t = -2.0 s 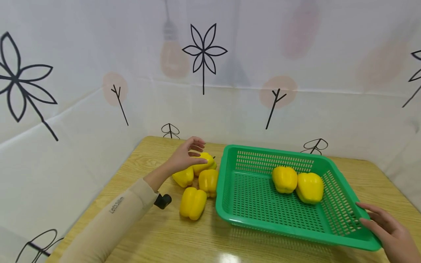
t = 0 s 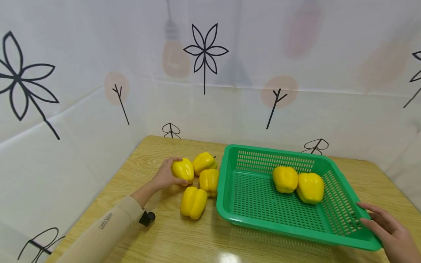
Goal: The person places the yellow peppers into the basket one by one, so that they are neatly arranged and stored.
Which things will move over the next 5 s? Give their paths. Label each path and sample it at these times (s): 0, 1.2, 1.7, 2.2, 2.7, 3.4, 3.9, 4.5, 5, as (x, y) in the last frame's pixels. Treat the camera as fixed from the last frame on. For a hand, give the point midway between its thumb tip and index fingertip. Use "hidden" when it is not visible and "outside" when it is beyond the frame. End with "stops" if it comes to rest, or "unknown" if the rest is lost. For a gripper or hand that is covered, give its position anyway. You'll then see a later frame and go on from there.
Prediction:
yellow bell pepper: (184, 171) (178, 150) (179, 146) (189, 142) (203, 139) (223, 138) (238, 139) (259, 140) (274, 149)
left hand: (190, 171) (183, 150) (185, 144) (195, 141) (209, 137) (227, 136) (242, 137) (261, 136) (278, 144)

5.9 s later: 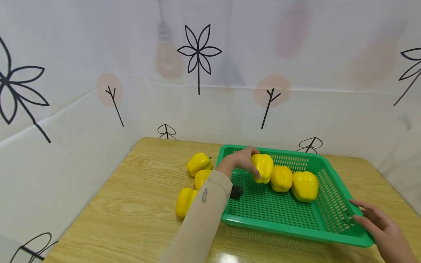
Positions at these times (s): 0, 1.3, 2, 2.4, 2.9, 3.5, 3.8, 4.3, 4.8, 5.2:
yellow bell pepper: (262, 168) (259, 177) stops
left hand: (267, 165) (264, 172) (261, 154) (256, 147) (245, 144) (224, 144) (215, 146) (204, 154) (201, 160) (202, 162)

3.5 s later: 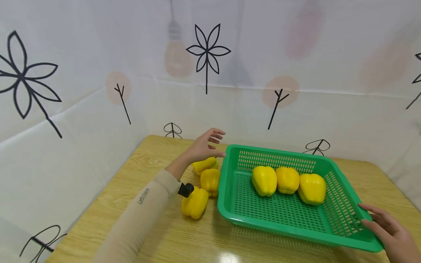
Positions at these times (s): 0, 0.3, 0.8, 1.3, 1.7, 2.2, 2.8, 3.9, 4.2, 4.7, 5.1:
yellow bell pepper: (205, 165) (205, 165) (205, 165) (205, 165) (205, 162) (204, 163) (202, 165) (194, 148) (197, 143) (207, 141) (218, 140)
left hand: (231, 144) (222, 146) (210, 154) (207, 159) (208, 161) (207, 164) (206, 165) (198, 147) (201, 143) (211, 140) (223, 138)

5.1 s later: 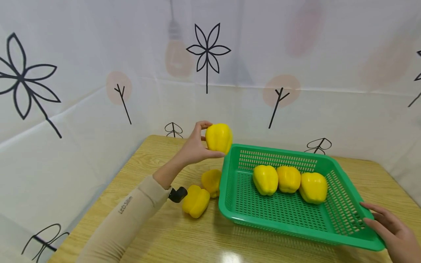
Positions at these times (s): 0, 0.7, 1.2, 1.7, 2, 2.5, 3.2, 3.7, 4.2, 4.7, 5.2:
yellow bell pepper: (219, 139) (250, 142) (269, 145) (286, 156) (298, 164) (307, 173) (322, 189) (327, 217) (323, 217) stops
left hand: (223, 138) (257, 141) (277, 144) (294, 154) (307, 161) (315, 165) (330, 183) (334, 210) (328, 209) (324, 187) (307, 168)

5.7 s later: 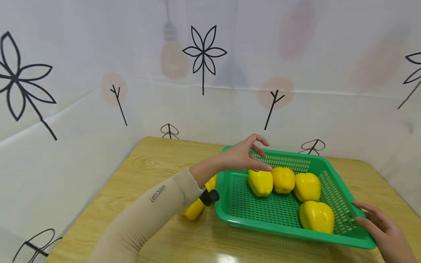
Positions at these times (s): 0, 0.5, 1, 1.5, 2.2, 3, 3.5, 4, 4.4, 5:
yellow bell pepper: (193, 210) (193, 210) (193, 210) (193, 210) (193, 210) (190, 201) (190, 201) (188, 193) (187, 187) (188, 176)
left hand: (276, 158) (245, 149) (221, 156) (210, 167) (199, 190) (197, 202) (197, 199) (193, 191) (192, 184) (193, 171)

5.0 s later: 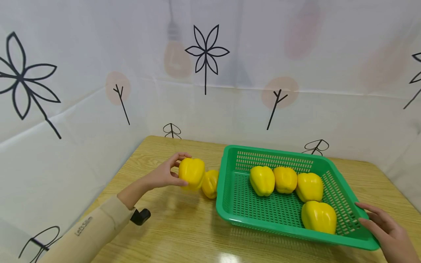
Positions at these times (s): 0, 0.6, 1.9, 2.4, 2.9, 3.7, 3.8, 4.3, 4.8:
yellow bell pepper: (191, 174) (199, 165) (229, 156) (248, 156) (268, 157) (293, 176) (295, 179) (302, 194) (292, 206)
left hand: (196, 171) (203, 162) (232, 153) (251, 153) (272, 154) (298, 174) (301, 177) (307, 191) (297, 203)

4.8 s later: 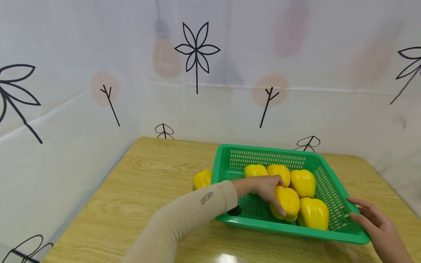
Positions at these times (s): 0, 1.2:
left hand: (291, 200) (288, 190)

